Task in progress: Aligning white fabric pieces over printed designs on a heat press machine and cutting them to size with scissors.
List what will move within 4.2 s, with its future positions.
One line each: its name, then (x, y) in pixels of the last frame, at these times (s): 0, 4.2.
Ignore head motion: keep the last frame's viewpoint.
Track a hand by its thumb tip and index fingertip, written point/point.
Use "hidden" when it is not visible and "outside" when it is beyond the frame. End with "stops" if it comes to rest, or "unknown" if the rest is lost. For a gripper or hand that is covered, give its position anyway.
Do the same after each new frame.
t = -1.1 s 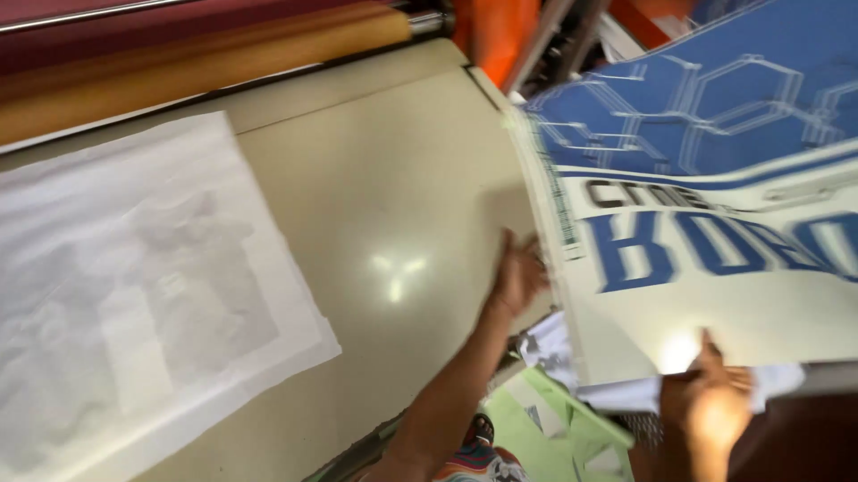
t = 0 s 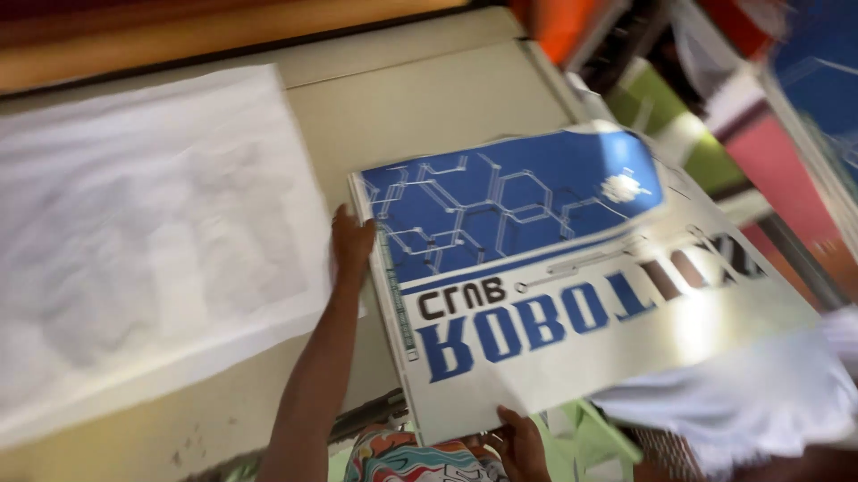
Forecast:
left hand: (367, 221)/(345, 205) (405, 394)/(396, 408)

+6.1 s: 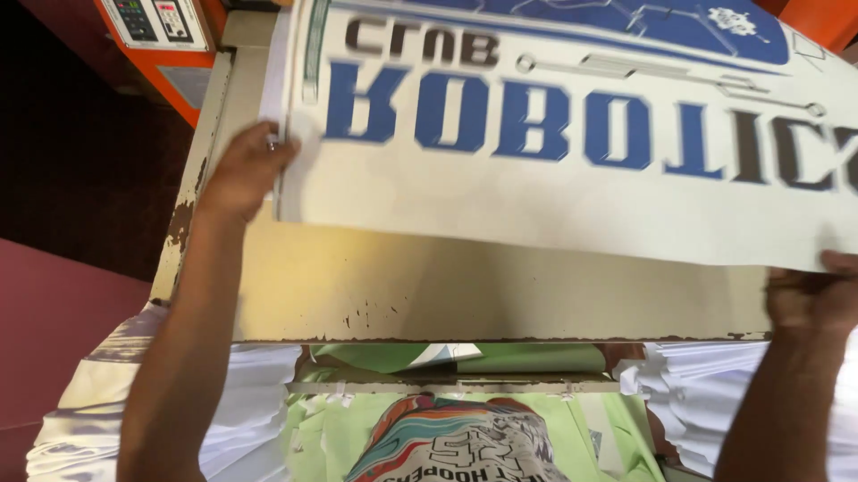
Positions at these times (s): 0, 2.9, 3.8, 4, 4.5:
green transfer paper with faint Robotics Club lettering: hidden (460, 445) (454, 478) stops
green transfer paper with grey-blue circuit print: hidden hidden (524, 382) (524, 382) (525, 351)
right hand: (825, 258)/(834, 237) outside (523, 480)/(527, 474) (491, 428)/(490, 423) (459, 352)/(468, 345)

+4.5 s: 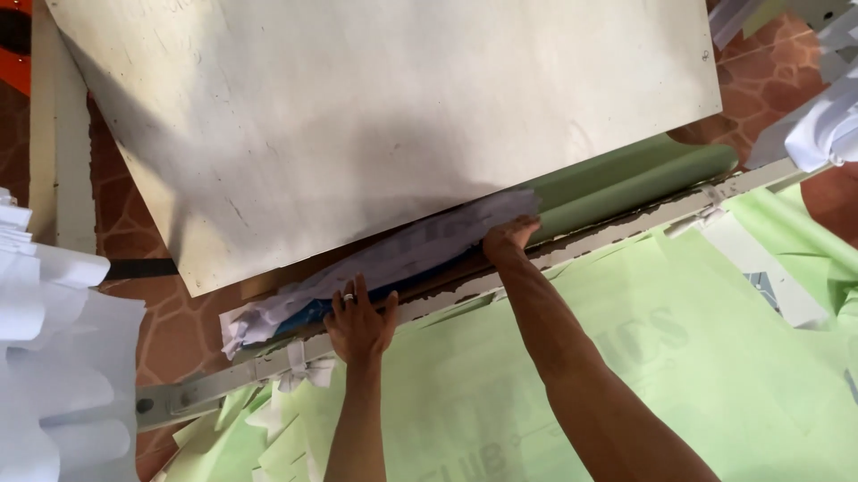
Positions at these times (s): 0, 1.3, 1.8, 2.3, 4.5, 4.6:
green transfer paper with grey-blue circuit print: (617, 181) outside outside outside hidden hidden
left hand: (397, 295)/(359, 276) (659, 345)/(658, 310) outside (482, 356)/(469, 344) unknown

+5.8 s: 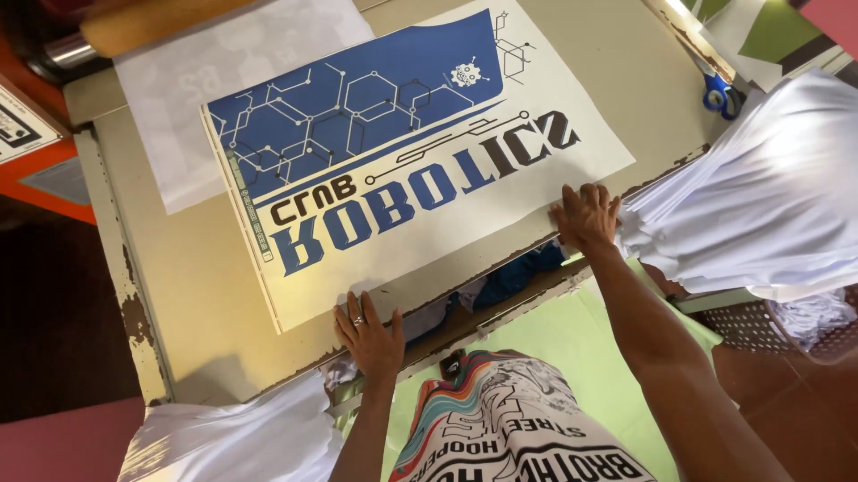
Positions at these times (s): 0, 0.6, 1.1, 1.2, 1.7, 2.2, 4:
white fabric piece: (764, 187) (764, 187) (764, 187) (764, 187) (775, 185) (785, 180) (554, 365)
left hand: (398, 310)/(363, 294) (401, 313)/(363, 292) (448, 347)/(436, 332) unknown
right hand: (551, 203)/(562, 185) (550, 204)/(563, 180) (740, 196)/(751, 181) (825, 190)/outside (857, 124)/outside outside outside

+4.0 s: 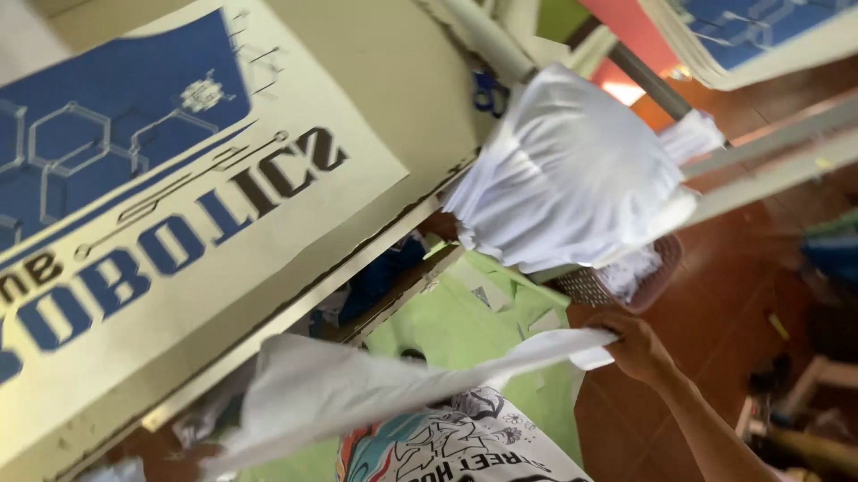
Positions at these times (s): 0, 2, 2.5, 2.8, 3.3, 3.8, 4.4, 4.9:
white fabric piece: (375, 388) hidden (19, 94) (95, 145) (119, 150) (126, 156) (162, 198) (153, 209)

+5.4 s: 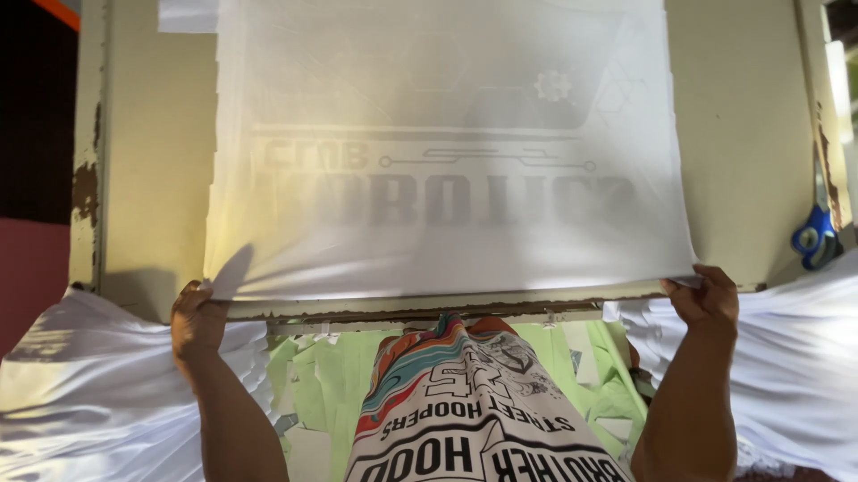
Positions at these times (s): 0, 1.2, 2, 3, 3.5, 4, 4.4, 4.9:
white fabric piece: (449, 134) (417, 161) (455, 128) (444, 130) (459, 143) (451, 139) (454, 130) (444, 129)
left hand: (209, 291)/(197, 302) (184, 314)/(187, 301) (251, 240)/(241, 227) (367, 226)/(326, 196) (231, 273)/(203, 282) (227, 286)/(222, 281) (237, 263)/(220, 291) (217, 270)/(224, 278)
right hand: (689, 267)/(693, 264) (720, 308)/(735, 303) (668, 231)/(672, 223) (545, 227)/(575, 194) (664, 276)/(699, 279) (688, 270)/(693, 275) (666, 250)/(674, 272) (676, 261)/(685, 282)

